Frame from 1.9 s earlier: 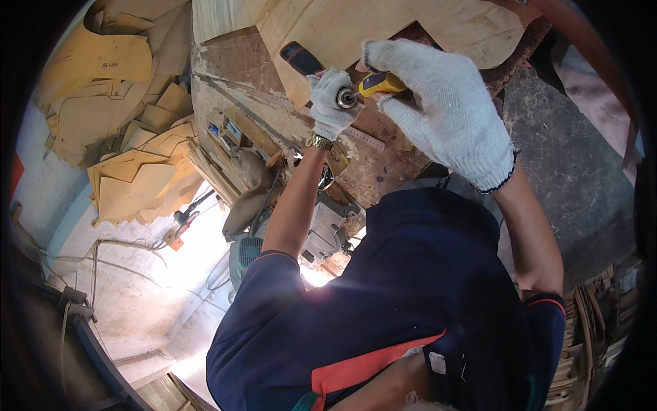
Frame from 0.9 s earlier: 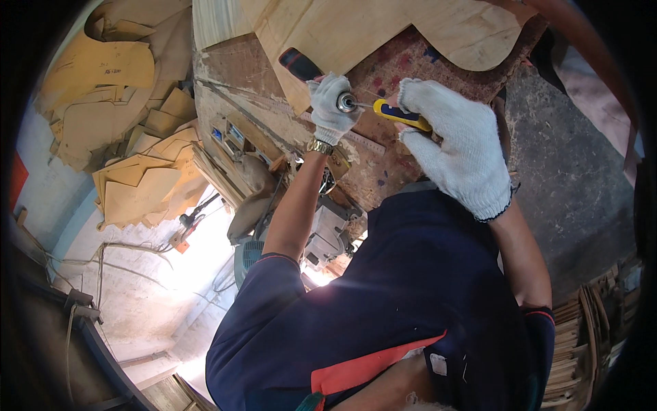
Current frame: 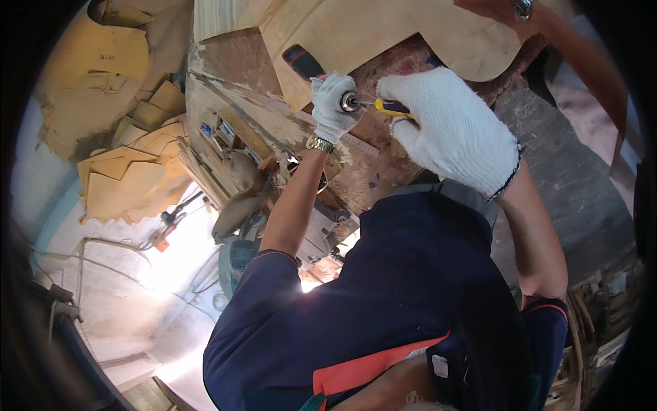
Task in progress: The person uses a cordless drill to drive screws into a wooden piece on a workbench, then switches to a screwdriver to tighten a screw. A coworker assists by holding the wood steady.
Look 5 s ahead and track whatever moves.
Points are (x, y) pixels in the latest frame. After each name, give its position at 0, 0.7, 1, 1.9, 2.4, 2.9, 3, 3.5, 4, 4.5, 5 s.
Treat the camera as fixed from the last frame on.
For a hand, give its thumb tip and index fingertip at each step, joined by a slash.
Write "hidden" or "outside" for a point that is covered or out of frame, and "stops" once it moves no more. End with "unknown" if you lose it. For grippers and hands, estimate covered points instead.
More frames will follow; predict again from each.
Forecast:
small red and black cordless drill with metal chuck: (321, 80) (369, 94) (373, 93) (378, 92) (380, 91) (379, 90) (380, 90) (379, 90) (379, 90) (378, 90) (371, 91)
yellow and navy handled screwdriver: (383, 105) (431, 163) (419, 177) (421, 176) (417, 174) (421, 175) (425, 174) (424, 173) (416, 173) (420, 171) (425, 170)
left hand: (360, 101)/(354, 89) (409, 122)/(407, 112) (410, 126)/(409, 110) (414, 125)/(413, 110) (415, 126)/(414, 110) (415, 125)/(415, 110) (415, 125)/(416, 110) (415, 125)/(415, 111) (416, 126)/(415, 113) (415, 126)/(415, 110) (406, 126)/(402, 111)
right hand: (402, 121)/(391, 95) (443, 188)/(439, 151) (422, 196)/(422, 158) (430, 193)/(418, 161) (428, 192)/(411, 159) (432, 196)/(416, 160) (437, 196)/(420, 161) (436, 196)/(418, 159) (428, 199)/(408, 163) (435, 196)/(411, 160) (435, 197)/(427, 160)

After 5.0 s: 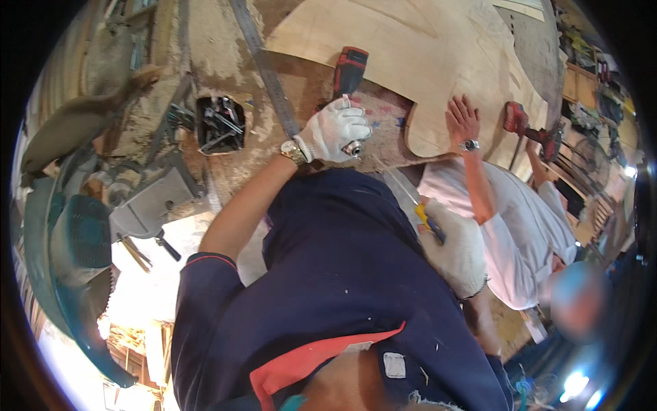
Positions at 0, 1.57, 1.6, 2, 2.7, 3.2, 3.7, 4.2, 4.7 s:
small red and black cordless drill with metal chuck: (346, 100) (34, 266) hidden hidden hidden hidden hidden hidden (154, 139)
yellow and navy handled screwdriver: (420, 209) (370, 203) (368, 202) (366, 199) (358, 196) (355, 194) (354, 194) (356, 195) (375, 141)
left hand: (350, 146)/(362, 136) (215, 206)/(196, 248) (201, 208)/(172, 260) unknown
right hand: (425, 228)/(425, 204) (377, 221)/(381, 205) (377, 221)/(381, 204) (376, 220)/(382, 203) (371, 215)/(373, 196) (368, 214)/(369, 195) (368, 214)/(370, 193) (368, 215)/(370, 194) (381, 161)/(388, 141)

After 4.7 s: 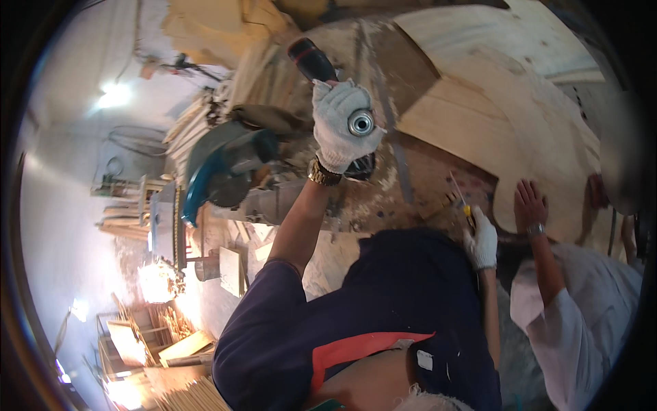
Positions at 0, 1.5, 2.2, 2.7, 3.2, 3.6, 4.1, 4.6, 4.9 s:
small red and black cordless drill with metal chuck: (333, 84) (432, 169) (438, 161) (441, 164) (443, 167) (446, 170) (446, 170) (446, 170) (440, 163)
yellow and navy handled screwdriver: (465, 208) (473, 192) stops
large red and gray impact driver: (606, 193) (613, 204) (546, 165) (520, 201) (509, 218) (499, 218) (488, 210) (500, 217) (494, 229)
left hand: (371, 116)/(366, 109) (453, 190)/(449, 188) (456, 193)/(456, 175) (501, 149)/(507, 133) (499, 155)/(501, 151) (475, 129)/(475, 131) (486, 153)/(489, 149) (442, 143)/(445, 141) (443, 198)/(448, 174)
right hand: (468, 225)/(474, 206) (612, 191)/(620, 195) (538, 161)/(546, 157) (506, 194)/(519, 179) (503, 215)/(507, 199) (496, 212)/(493, 199) (492, 202)/(483, 194) (502, 204)/(501, 195) (480, 228)/(493, 213)

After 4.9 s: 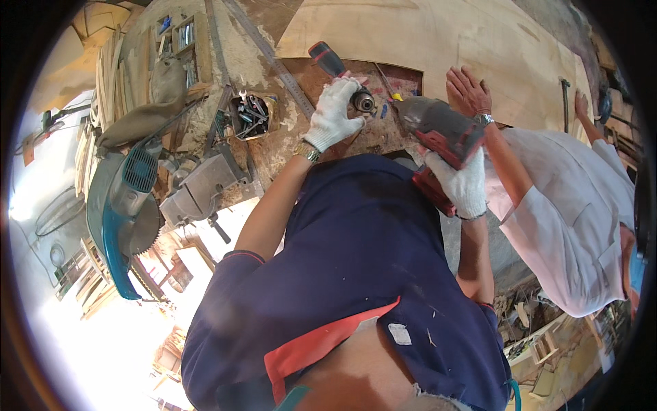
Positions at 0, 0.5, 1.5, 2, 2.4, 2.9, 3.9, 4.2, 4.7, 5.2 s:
small red and black cordless drill with metal chuck: (344, 78) (344, 78) (351, 77) (354, 78) stops
large red and gray impact driver: (443, 152) (426, 141) (418, 133) (421, 133) (423, 136) (421, 140) (428, 137) (431, 142) (438, 144) (438, 145)
left hand: (362, 114)/(359, 87) (370, 110)/(371, 95) (379, 108)/(383, 90) (382, 110)/(387, 90) (387, 115)/(387, 90) stops
right hand: (422, 148)/(433, 124) (403, 140)/(412, 123) (400, 139)/(412, 119) (402, 143)/(415, 121) (413, 146)/(422, 124) (409, 145)/(414, 119) (406, 148)/(417, 121) (409, 158)/(416, 128) (419, 163)/(425, 134) (419, 159)/(426, 135)

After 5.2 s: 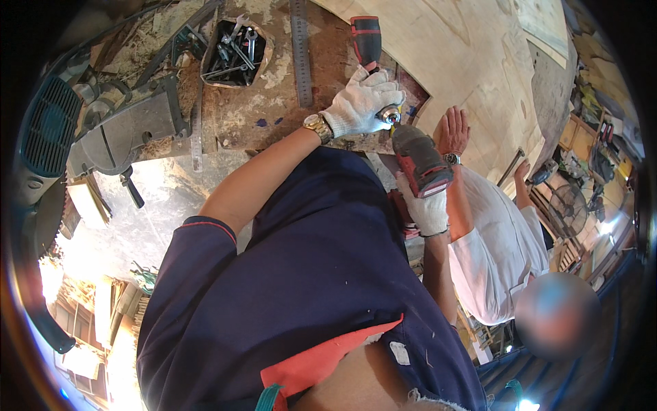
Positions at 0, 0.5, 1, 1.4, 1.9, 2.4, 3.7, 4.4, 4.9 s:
small red and black cordless drill with metal chuck: (372, 70) (371, 72) (370, 72) (370, 72) (369, 74) (368, 82) (369, 87) stops
large red and gray impact driver: (419, 173) (416, 173) (419, 171) (420, 172) (419, 172) (413, 210) (419, 235) (420, 228) (420, 228)
left hand: (386, 117)/(402, 100) (383, 119)/(401, 110) (385, 118)/(402, 111) (385, 119)/(402, 110) (387, 126)/(402, 114) (392, 131)/(402, 121) (391, 137)/(403, 127) stops
right hand: (395, 176)/(410, 157) (392, 180)/(408, 161) (391, 183)/(406, 163) (393, 184)/(407, 164) (393, 194)/(403, 173) (435, 123)/(448, 110) (447, 135)/(454, 124) stops

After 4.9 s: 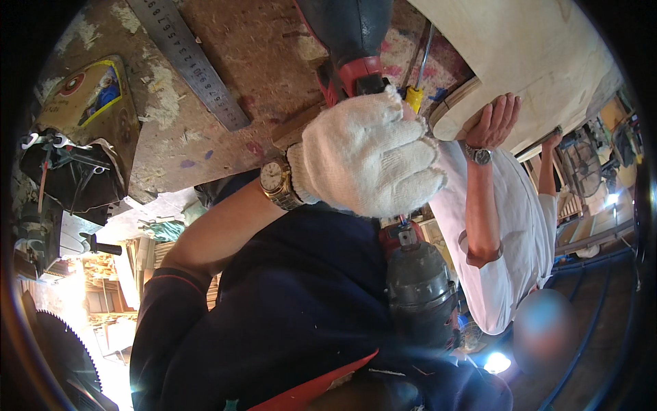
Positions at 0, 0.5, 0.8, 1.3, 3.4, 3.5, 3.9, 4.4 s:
small red and black cordless drill with metal chuck: (363, 82) (363, 80) (362, 79) (363, 72) (382, 121) (382, 121) (369, 104) hidden
large red and gray impact driver: (419, 288) (418, 287) (418, 289) (419, 276) (546, 341) stops
left hand: (396, 181)/(426, 176) (401, 182)/(426, 178) (401, 181)/(425, 179) (403, 165)/(428, 159) (300, 243)/(284, 216) (301, 248)/(288, 220) (153, 303)/(160, 276) unknown
right hand: (479, 108)/(493, 100) (480, 109)/(493, 101) (479, 109)/(493, 100) (463, 138)/(485, 118) (409, 124)/(463, 91) (387, 121)/(443, 85) (292, 101)/(342, 86) unknown

